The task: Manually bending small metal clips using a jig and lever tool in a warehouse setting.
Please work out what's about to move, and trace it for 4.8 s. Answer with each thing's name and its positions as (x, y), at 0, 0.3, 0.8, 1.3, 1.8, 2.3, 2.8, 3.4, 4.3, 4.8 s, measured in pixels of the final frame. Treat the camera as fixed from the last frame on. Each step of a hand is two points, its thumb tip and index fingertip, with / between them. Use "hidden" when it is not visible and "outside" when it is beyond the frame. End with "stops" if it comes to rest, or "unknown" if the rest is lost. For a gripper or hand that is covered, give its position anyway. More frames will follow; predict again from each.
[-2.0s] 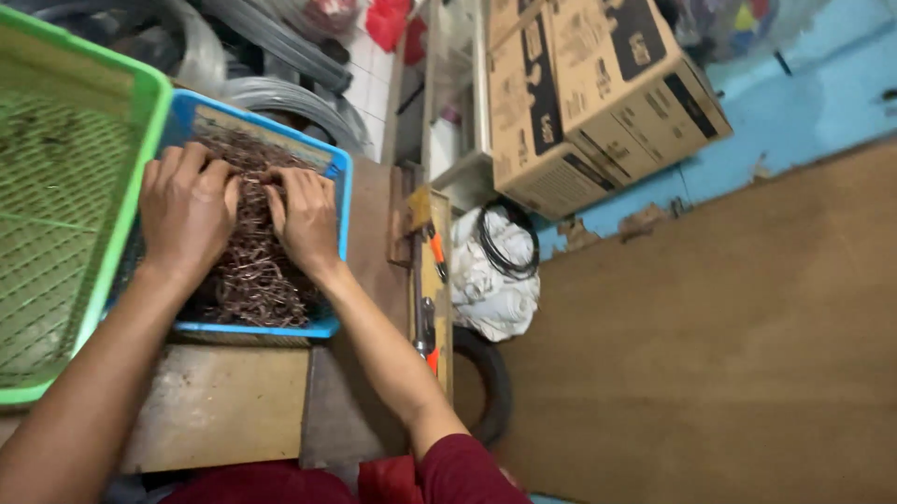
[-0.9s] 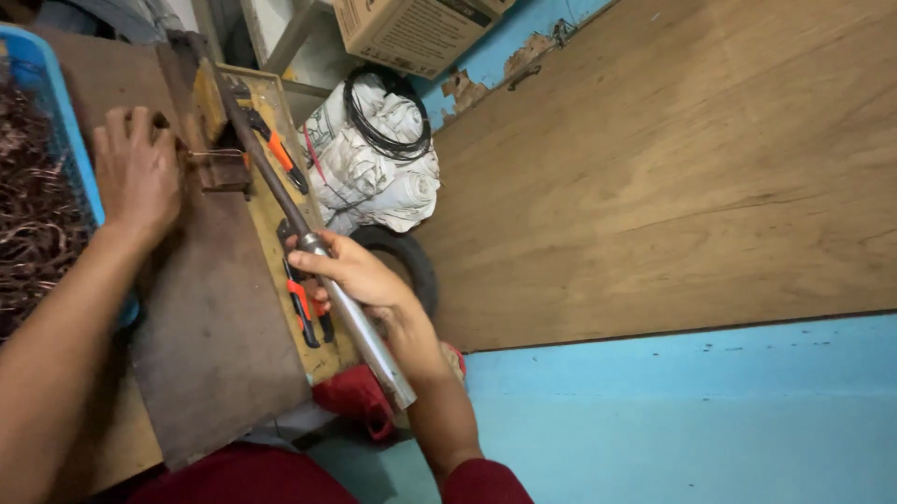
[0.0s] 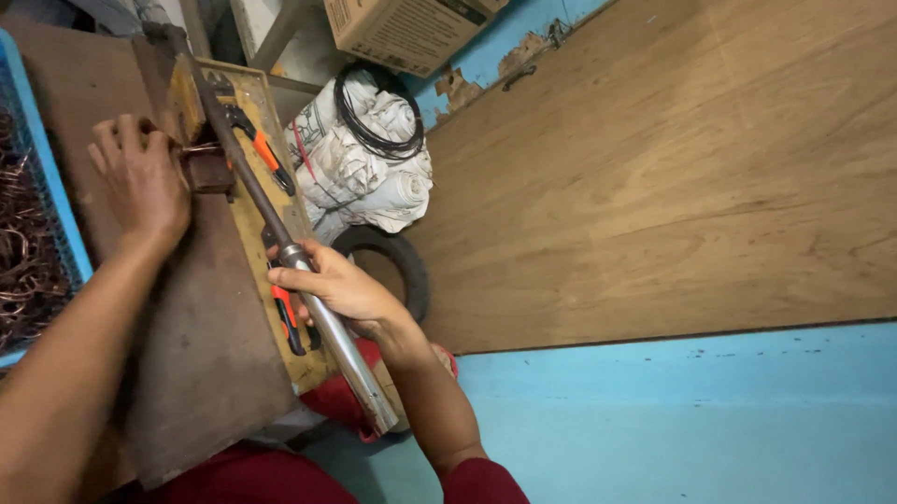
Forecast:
long metal lever handle: (278, 231) (284, 238) (257, 258) (252, 253) (248, 248) (255, 254) (258, 246) (249, 238) (252, 246) (260, 242)
left hand: (167, 149)/(163, 146) (171, 143)/(159, 143) (172, 134)/(158, 135) (173, 134)/(159, 134) (174, 137)/(166, 126) (180, 136)/(177, 130) (178, 120)/(178, 122) (178, 116)/(169, 93) (191, 152)/(181, 140) (183, 171)/(168, 172)
right hand: (270, 275)/(268, 256) (274, 284)/(274, 262) (241, 303)/(258, 299) (237, 276)/(266, 268) (233, 273)/(256, 301) (249, 283)/(264, 308) (254, 281)/(269, 305) (252, 280)/(267, 309) (253, 276)/(263, 303) (230, 262)/(262, 293)

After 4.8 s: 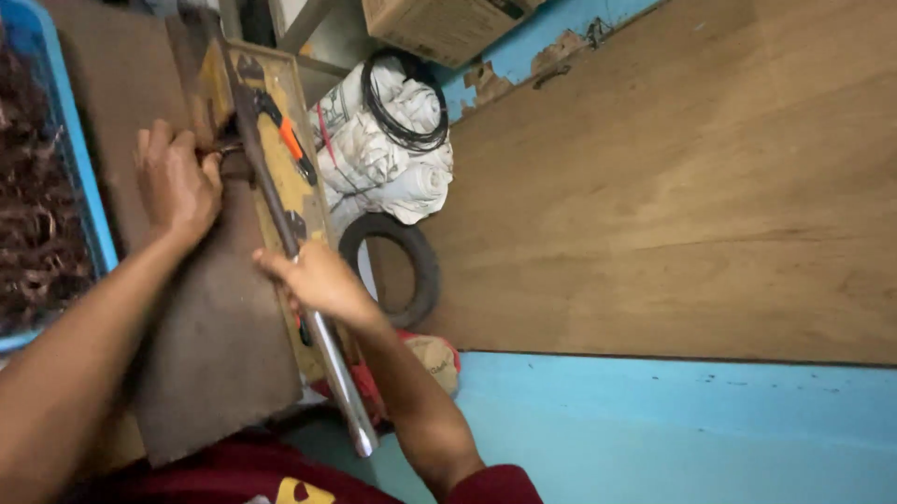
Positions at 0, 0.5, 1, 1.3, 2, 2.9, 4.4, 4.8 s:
long metal lever handle: (286, 238) (281, 243) (265, 247) stops
small copper wire clip: (220, 151) (176, 164) (109, 202) (42, 248) hidden hidden hidden hidden
left hand: (213, 157)/(198, 158) (153, 188)/(140, 189) (71, 230)/(55, 239) (31, 259)/(4, 261) outside outside outside outside
right hand: (255, 254)/(284, 286) (259, 273)/(280, 301) (260, 265)/(293, 218) (82, 279)/(46, 237) outside outside outside (42, 215)/(23, 166)

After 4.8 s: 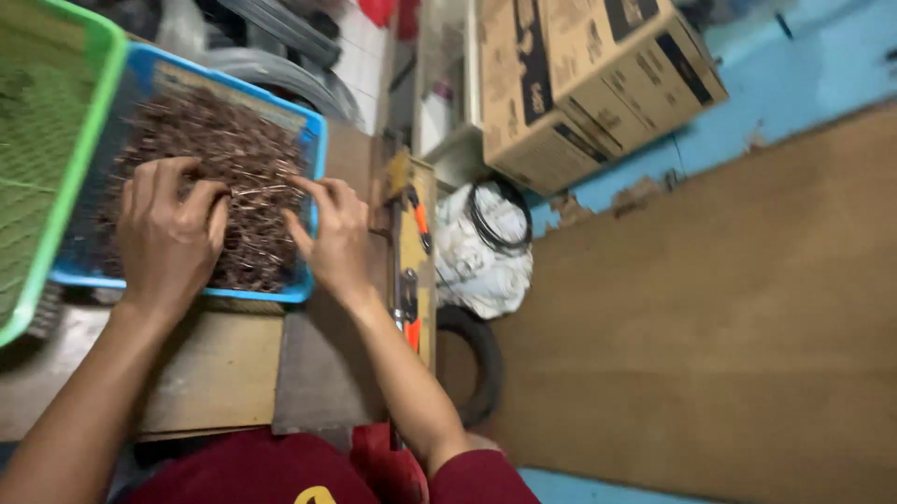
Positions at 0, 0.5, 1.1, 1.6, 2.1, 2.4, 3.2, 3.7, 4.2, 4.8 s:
long metal lever handle: (392, 280) (401, 281) (438, 259) (423, 264) (403, 272) (401, 269) (394, 278) (394, 272) stops
small copper wire clip: (259, 189) (356, 214) (385, 205) (376, 196) (374, 199) (376, 196) (380, 203) stops
left hand: (222, 196)/(219, 187) (341, 214)/(336, 211) (366, 204)/(368, 200) (374, 191)/(370, 191) (370, 196)/(371, 192) (368, 194)/(369, 185) (397, 277)/(383, 260) (398, 273)/(381, 259) (397, 281)/(383, 267) (396, 286)/(376, 269)
right hand: (286, 211)/(293, 180) (384, 308)/(389, 304) (417, 279)/(418, 276) (404, 294)/(409, 288) (386, 294)/(394, 302) (385, 287)/(385, 307) (385, 308)/(383, 318) (384, 308)/(381, 317) (389, 310)/(382, 315) (391, 314)/(386, 306)

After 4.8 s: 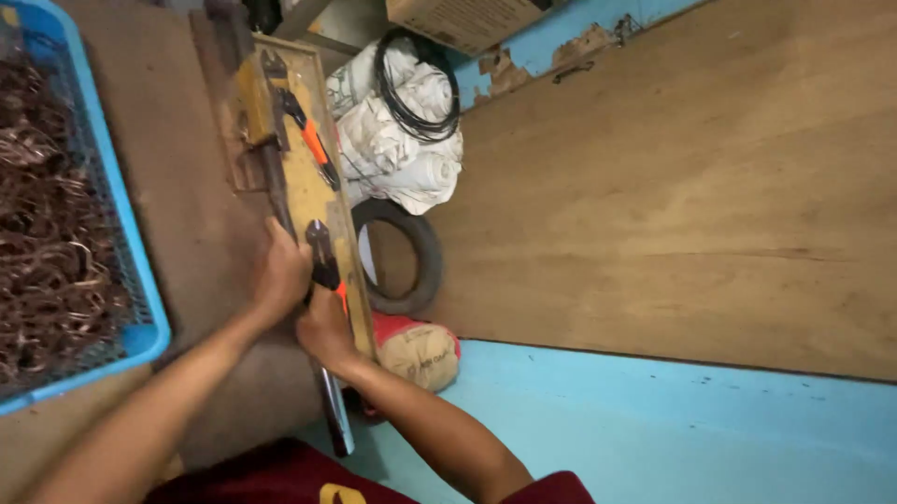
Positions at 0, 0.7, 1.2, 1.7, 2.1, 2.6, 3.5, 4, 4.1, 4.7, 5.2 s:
long metal lever handle: (290, 238) (285, 257) (314, 276) (303, 266) (297, 265) (288, 259) stops
small copper wire clip: (244, 137) (222, 125) (216, 143) (140, 131) (91, 126) (108, 172) hidden hidden hidden hidden hidden
left hand: (302, 242)/(268, 219) (188, 129)/(192, 120) (186, 157)/(186, 146) (120, 154)/(106, 158) (75, 163)/(52, 157) (82, 202)/(84, 187) outside outside outside outside outside
right hand: (305, 296)/(295, 283) (274, 288)/(285, 301) (287, 306)/(306, 317) (286, 298)/(298, 306) (283, 298)/(288, 310) (187, 181)/(182, 149) (44, 226)/(46, 208) outside outside outside outside

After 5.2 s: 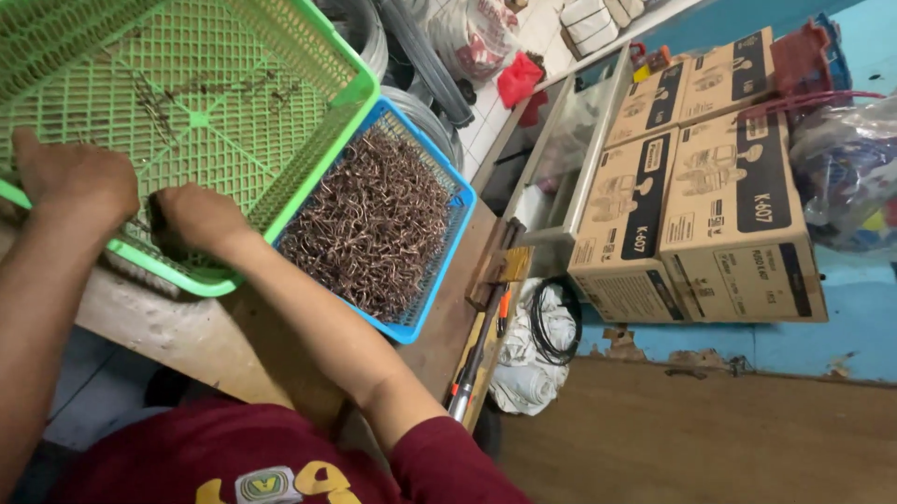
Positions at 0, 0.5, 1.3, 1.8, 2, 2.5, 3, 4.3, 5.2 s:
long metal lever handle: (481, 340) (481, 340) (481, 340) (481, 340) (481, 340) (485, 356) (544, 373) (500, 358) (484, 353)
small copper wire clip: (144, 227) (200, 183) (317, 162) (468, 232) (499, 273) (490, 286) (479, 283) (494, 277) (495, 276)
left hand: (117, 190)/(110, 207) (194, 170)/(187, 170) (312, 168)/(308, 158) (453, 229)/(451, 222) (479, 266)/(478, 262) (475, 280)/(470, 271) (478, 277)/(473, 270) (495, 275)/(487, 266) (493, 270)/(486, 263)
right hand: (156, 236)/(170, 224) (193, 202)/(188, 170) (323, 156)/(324, 155) (464, 232)/(460, 231) (501, 296)/(507, 291) (471, 364)/(455, 371) (527, 363)/(530, 379) (482, 367)/(478, 373) (472, 364)/(460, 369)

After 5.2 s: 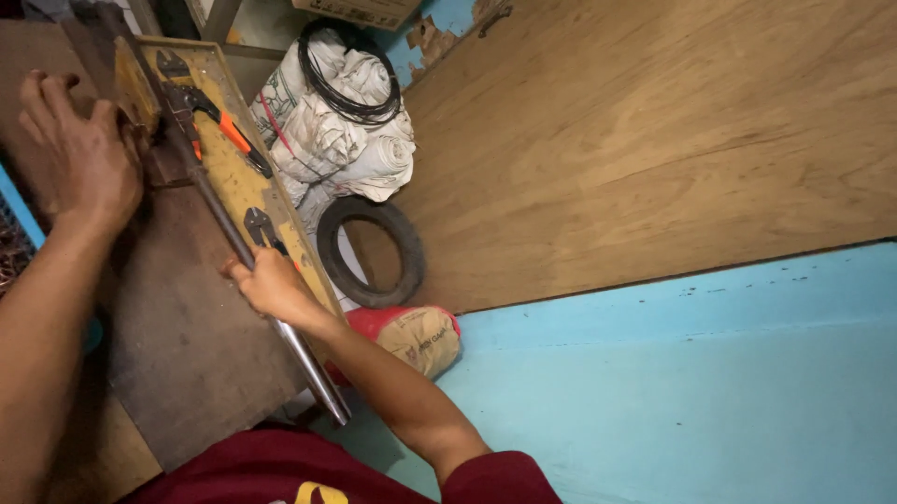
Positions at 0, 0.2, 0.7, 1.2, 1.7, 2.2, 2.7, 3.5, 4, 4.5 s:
long metal lever handle: (231, 234) (231, 237) (232, 237) (231, 243) (237, 249) (232, 248) (243, 251) (226, 241) (224, 248) (248, 243)
small copper wire clip: (137, 129) (138, 130) (151, 132) (143, 130) (143, 130) (143, 130) (143, 130) (147, 146) (129, 134) (154, 183)
left hand: (126, 122)/(102, 121) (130, 123)/(106, 115) (137, 130)/(119, 123) (226, 174)/(229, 188) (231, 197)/(226, 200) (229, 196)/(221, 197) (237, 205)/(229, 209) (140, 162)/(118, 157) (117, 131)/(117, 122) (137, 191)/(123, 181)
right hand: (226, 261)/(229, 271) (225, 261)/(238, 276) (232, 265)/(234, 280) (223, 270)/(228, 276) (235, 271)/(236, 270) (232, 267)/(234, 267) (242, 278)/(245, 279) (225, 268)/(236, 272) (216, 276)/(228, 287) (226, 273)/(240, 275)

